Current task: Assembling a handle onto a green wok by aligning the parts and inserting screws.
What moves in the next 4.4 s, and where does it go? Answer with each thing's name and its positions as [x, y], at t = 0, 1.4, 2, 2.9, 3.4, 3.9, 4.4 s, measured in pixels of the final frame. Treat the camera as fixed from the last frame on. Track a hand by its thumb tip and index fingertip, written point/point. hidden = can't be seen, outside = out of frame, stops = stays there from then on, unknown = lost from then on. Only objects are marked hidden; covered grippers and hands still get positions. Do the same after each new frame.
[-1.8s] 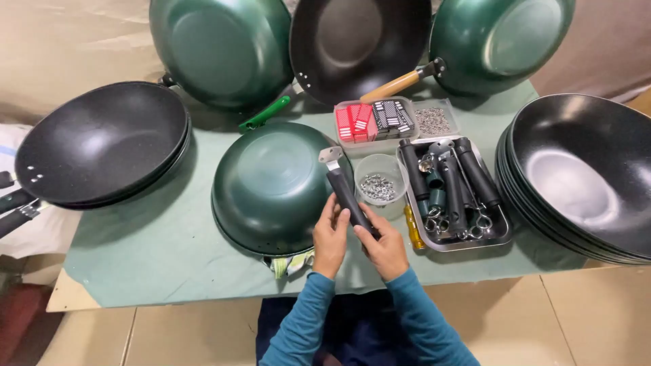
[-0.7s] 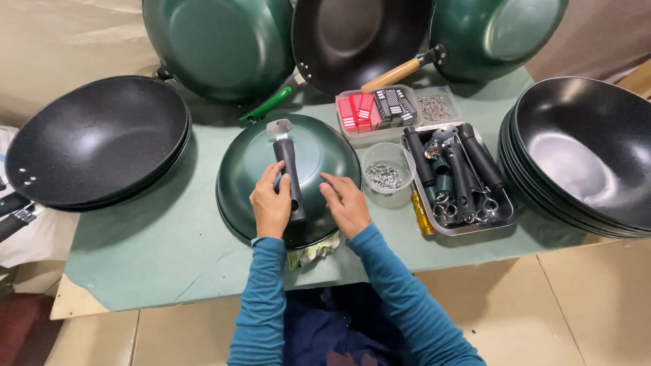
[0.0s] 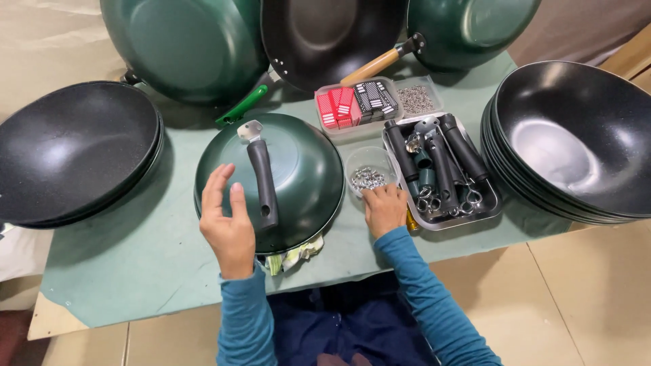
round clear plastic cup of screws: [370, 174] [378, 210] [377, 211] [377, 205] stops
left hand: [234, 186]/[231, 167] [371, 203]/[371, 207] [374, 203]/[371, 208] [369, 198]/[371, 199] [362, 197]/[366, 198] [360, 199]/[361, 206] [366, 200]/[364, 206]
right hand: [366, 197]/[364, 194] [382, 204]/[385, 209] [380, 198]/[382, 204] [378, 189]/[379, 188] [376, 190]/[377, 191] [376, 191]/[376, 190] [374, 195]/[374, 193]

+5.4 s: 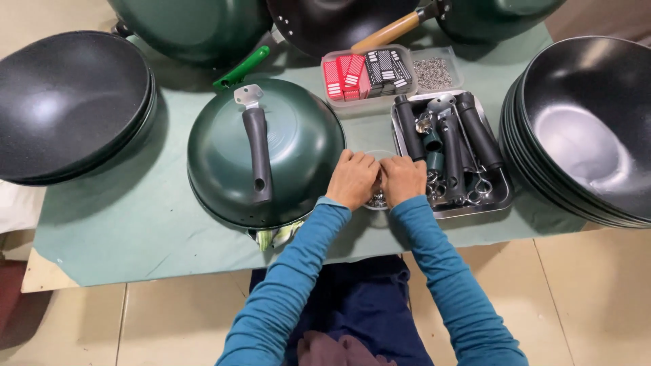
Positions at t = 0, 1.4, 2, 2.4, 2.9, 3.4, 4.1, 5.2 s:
black wok handle with metal bracket: [257, 146] [260, 148] [287, 181] [314, 223] [333, 265] [320, 292] [306, 287] [291, 288]
green wok: [265, 153] [265, 153] [265, 153] [265, 153] [269, 149] [269, 162] [263, 165] [257, 167]
round clear plastic cup of screws: [378, 183] [373, 178] [373, 178] [373, 178] [373, 178] [373, 178] [373, 178] [353, 139]
left hand: [375, 174]/[372, 171] [261, 187]/[240, 177] [282, 245]/[273, 235] [214, 232]/[214, 227] [238, 224]/[233, 229] [257, 242]/[248, 253] [270, 236]/[275, 241] [261, 237]/[261, 234]
right hand: [382, 165]/[382, 165] [280, 161]/[277, 157] [269, 203]/[269, 217] [296, 248]/[294, 258] [320, 294]/[309, 301] [302, 331]/[301, 286] [279, 329]/[289, 275] [356, 158]/[355, 156]

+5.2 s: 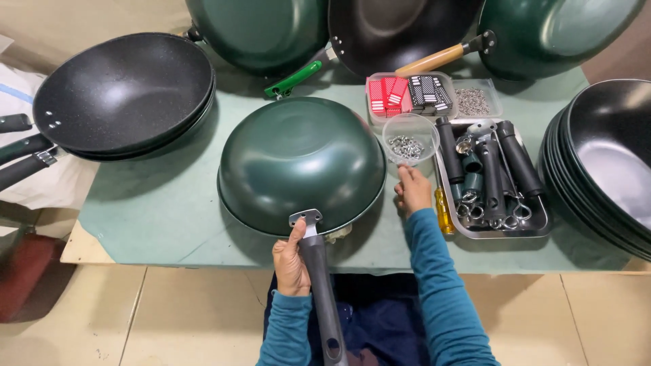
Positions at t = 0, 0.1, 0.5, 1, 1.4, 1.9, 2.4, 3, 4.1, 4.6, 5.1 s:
black wok handle with metal bracket: [320, 288] [320, 287] [325, 291] [334, 290] [339, 292] [344, 296] [350, 296] [348, 298] stops
green and white cloth rag: [339, 234] [339, 234] [334, 241] [409, 207] stops
left hand: [306, 228]/[306, 225] [305, 226]/[306, 223] [306, 229]/[307, 226] [315, 229]/[316, 225] [319, 223]/[324, 233] [321, 225]/[329, 226] [323, 226]/[332, 227] [323, 225]/[334, 227] [324, 227]/[327, 228] stops
right hand: [400, 166]/[396, 165] [385, 189]/[385, 181] [318, 234]/[331, 224] [415, 220]/[451, 202] [341, 286]/[322, 302] [340, 291]/[334, 313] [350, 288]/[340, 313] [348, 289]/[339, 314] [340, 290]/[327, 312] [344, 288]/[333, 314] [344, 290]/[332, 314]

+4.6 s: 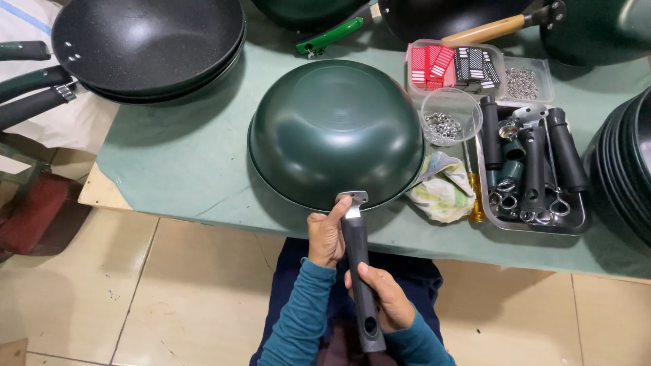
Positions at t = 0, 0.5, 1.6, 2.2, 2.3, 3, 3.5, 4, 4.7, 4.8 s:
black wok handle with metal bracket: [359, 269] [358, 269] [356, 268] [351, 268] [348, 271] stops
green wok: [337, 135] [336, 135] [335, 131] [332, 134] [330, 136] [322, 145] stops
left hand: [348, 199]/[349, 197] [347, 200]/[348, 200] [346, 191]/[342, 190] [347, 194]/[347, 205] [339, 200]/[338, 208] [335, 209]/[332, 206] [328, 205]/[326, 201] [329, 205]/[325, 201] [330, 205]/[328, 200] [332, 206]/[331, 201]
right hand: [360, 261]/[346, 286] [359, 264]/[345, 286] [392, 244]/[385, 219] [361, 210]/[363, 199] [355, 210]/[357, 201] [341, 209]/[341, 184] [339, 205]/[337, 182] [382, 240]/[380, 219] [398, 254]/[396, 234] [363, 223]/[361, 202]

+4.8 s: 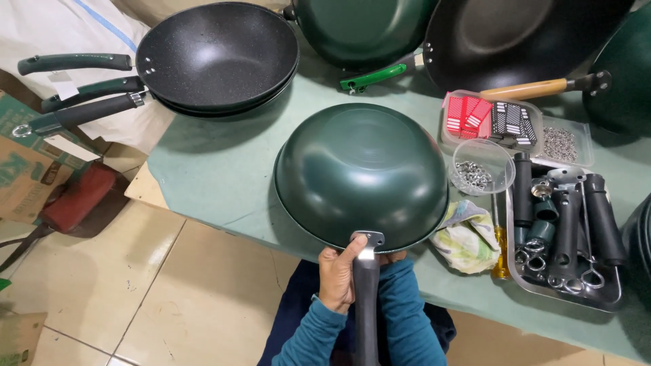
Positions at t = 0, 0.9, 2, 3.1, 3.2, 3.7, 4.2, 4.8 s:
black wok handle with metal bracket: [366, 308] [360, 310] [383, 297] [371, 275] [371, 275] stops
green wok: [361, 177] [354, 176] [346, 175] [342, 155] [342, 153] stops
left hand: [363, 238]/[362, 233] [359, 245]/[355, 243] [369, 241]/[361, 235] [363, 210]/[354, 203] stops
right hand: [388, 259]/[389, 238] [377, 253]/[377, 234] [402, 268]/[402, 238] [378, 219]/[380, 205] [376, 220]/[378, 210] [379, 213]/[375, 206] [366, 208]/[365, 202] [365, 206]/[360, 201]

